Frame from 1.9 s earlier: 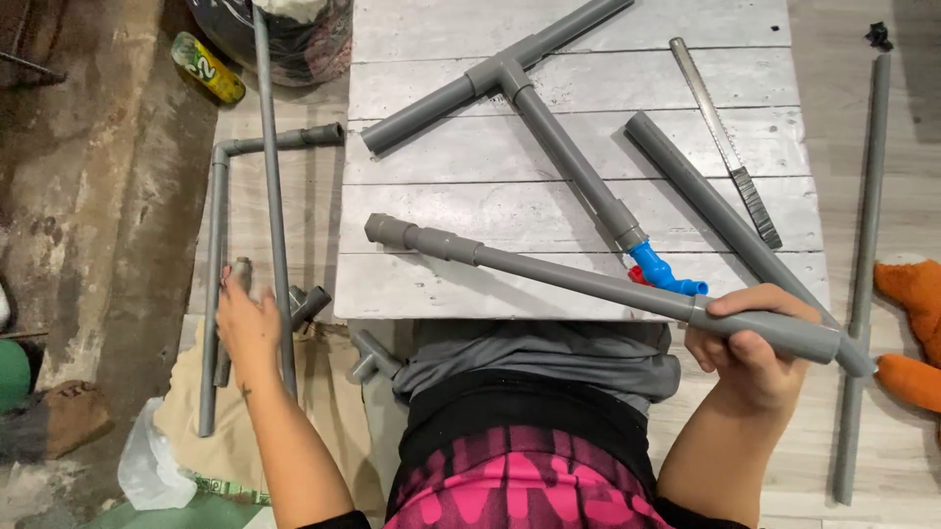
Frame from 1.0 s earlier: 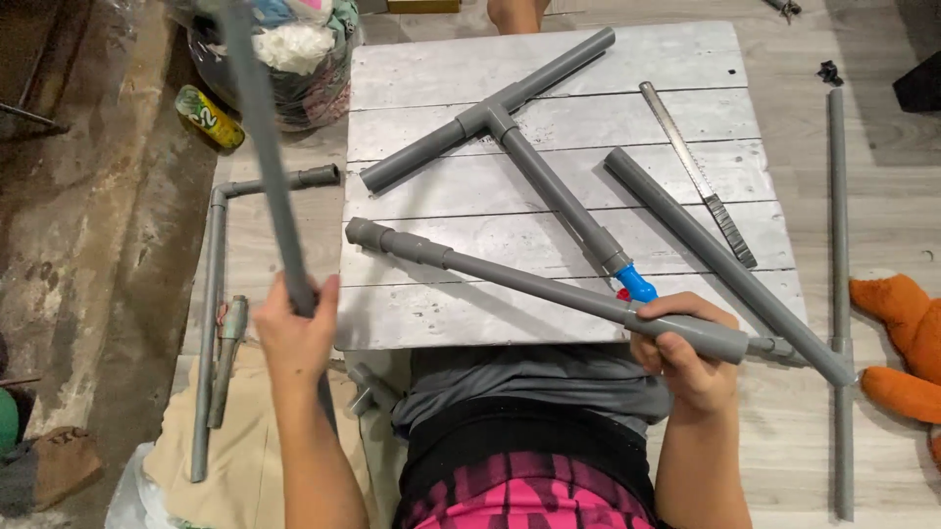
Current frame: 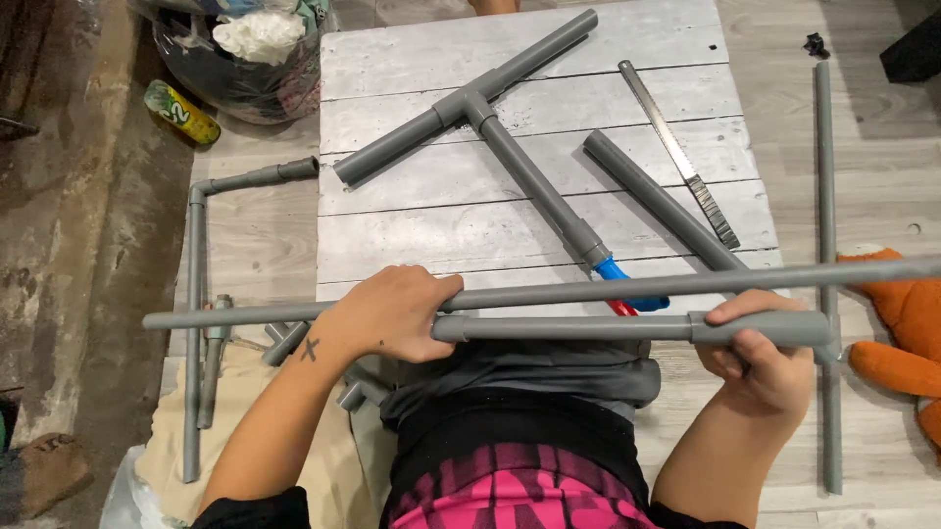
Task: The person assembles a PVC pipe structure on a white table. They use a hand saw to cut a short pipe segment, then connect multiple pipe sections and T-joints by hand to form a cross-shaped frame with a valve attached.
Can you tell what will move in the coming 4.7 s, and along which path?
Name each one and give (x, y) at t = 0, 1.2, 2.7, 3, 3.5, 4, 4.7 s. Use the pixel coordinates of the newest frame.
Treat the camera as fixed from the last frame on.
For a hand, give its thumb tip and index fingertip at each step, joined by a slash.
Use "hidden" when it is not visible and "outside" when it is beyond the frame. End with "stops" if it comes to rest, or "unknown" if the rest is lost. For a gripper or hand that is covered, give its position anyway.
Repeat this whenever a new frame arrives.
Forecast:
long gray PVC pipe: (544, 294) (452, 192) (444, 330) (449, 339) (446, 355) (466, 356) (454, 338)
gray PVC pipe with stepped couplings: (515, 328) (467, 208) (435, 212) stops
gray PVC T-joint: (760, 329) (906, 350) (913, 301) (929, 302) outside outside (907, 310)
left hand: (442, 344)/(431, 305) (429, 254)/(388, 234) (311, 372)/(292, 358) (315, 366)/(296, 361) (292, 383)/(288, 364) (293, 340)/(268, 359) (259, 309)/(226, 343)
right hand: (742, 336)/(721, 318) (919, 351)/(901, 323) (936, 302)/(904, 272) outside/(920, 272) outside/(933, 300) outside/(917, 319) (912, 307)/outside

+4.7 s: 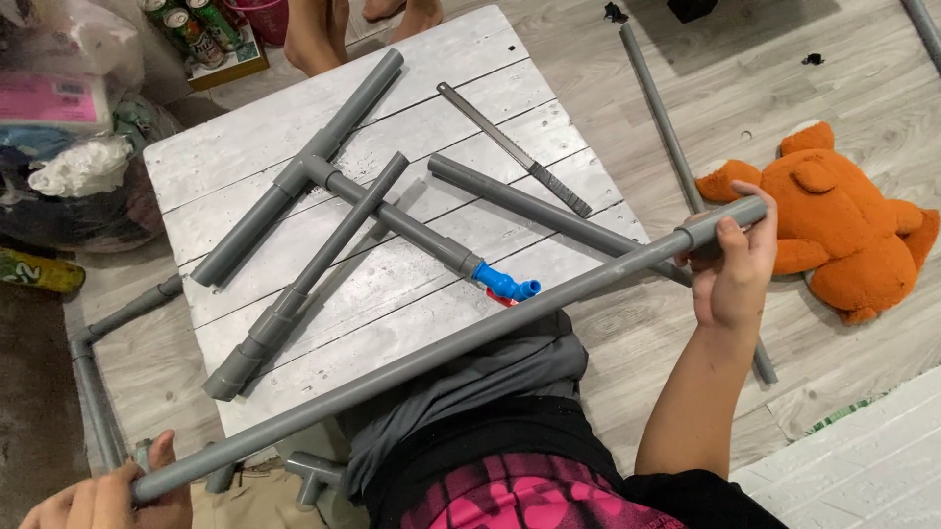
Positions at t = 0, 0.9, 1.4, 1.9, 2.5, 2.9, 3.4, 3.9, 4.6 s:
long gray PVC pipe: (360, 389) (369, 400) (381, 409) (415, 410) (347, 388) (349, 391) (338, 394) (346, 407) (352, 397)
gray PVC T-joint: (723, 223) (742, 237) (771, 254) (859, 256) (738, 182) (659, 196) (645, 197) (651, 230) (687, 218)
left hand: (163, 432)/(135, 481) (191, 433)/(176, 498) (197, 437)/(193, 492) (234, 470)/(229, 486) (186, 459)/(180, 469) (199, 463)/(187, 494) (193, 462)/(185, 491) (191, 485)/(183, 497) (195, 428)/(178, 486)
right hand: (724, 221)/(741, 182) (754, 223)/(766, 198) (781, 244)/(798, 222) (904, 259)/(875, 215) (788, 190)/(777, 176) (692, 204)/(687, 184) (664, 204)/(659, 181) (646, 241)/(658, 202) (665, 205)/(675, 221)

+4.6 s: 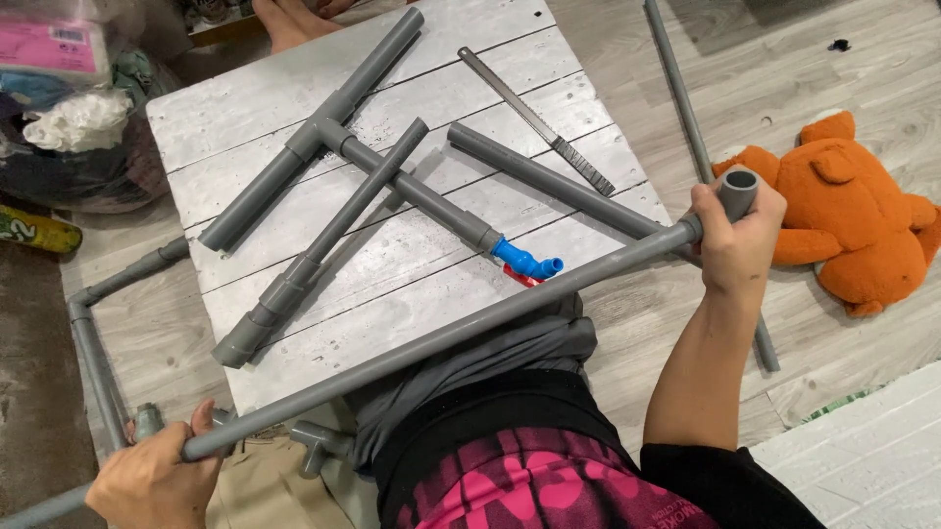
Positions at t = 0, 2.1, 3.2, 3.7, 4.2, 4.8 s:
long gray PVC pipe: (368, 373) (395, 392) (508, 75) (475, 55) (492, 72) (154, 221)
gray PVC T-joint: (723, 206) hidden hidden (712, 213) (639, 239) (522, 274)
gray PVC T-joint: (223, 420) (223, 420) (228, 414) (85, 462) (434, 331) (435, 328)
left hand: (202, 397)/(184, 454) (110, 405)/(119, 448) (243, 422)/(217, 414) (62, 486)/(58, 442) (446, 361)/(431, 315) (459, 354)/(441, 313)

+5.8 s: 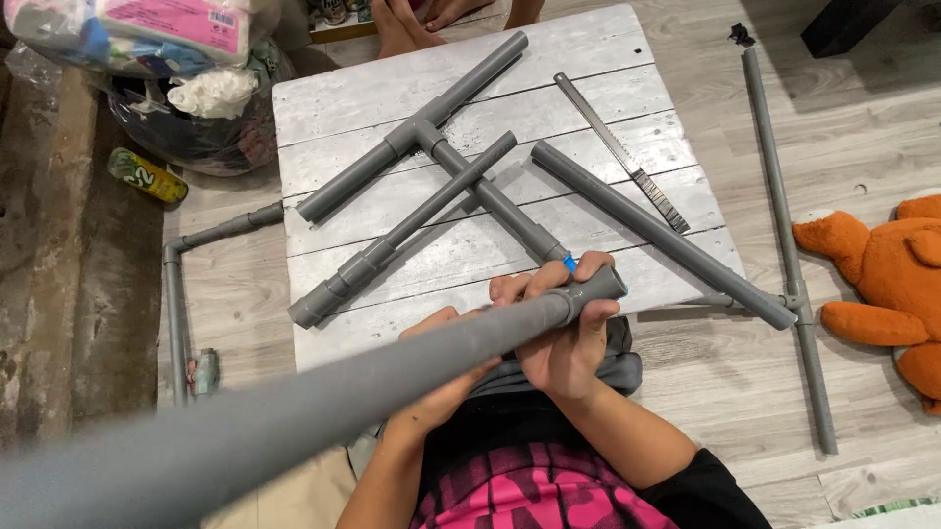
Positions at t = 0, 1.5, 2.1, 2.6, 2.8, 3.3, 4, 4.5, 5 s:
long gray PVC pipe: (324, 404) (238, 159) (778, 306) (776, 272) (778, 262) (777, 282) (767, 155) (767, 155) (798, 215)
gray PVC T-joint: (585, 294) (466, 358) (525, 330) (529, 324) (531, 319) (531, 310) (532, 296) (529, 293) (539, 287)
gray PVC T-joint: hidden (323, 337) (411, 308) (464, 308) (464, 311) (470, 313) (470, 302) (469, 296) (470, 290)
left hand: (505, 355)/(493, 322) (337, 408)/(376, 339) (443, 334)/(443, 316) (479, 331)/(495, 306) (491, 333)/(498, 305) (522, 341)/(507, 300) (515, 315)/(501, 283) (515, 312)/(503, 282) (508, 309)/(495, 279)
right hand: (628, 303)/(585, 274) (452, 379)/(444, 345) (553, 324)/(567, 312) (567, 295)/(595, 303) (560, 287)/(586, 300) (557, 276)/(577, 299) (540, 260)/(551, 277) (538, 257)/(547, 277) (550, 257)/(560, 271)

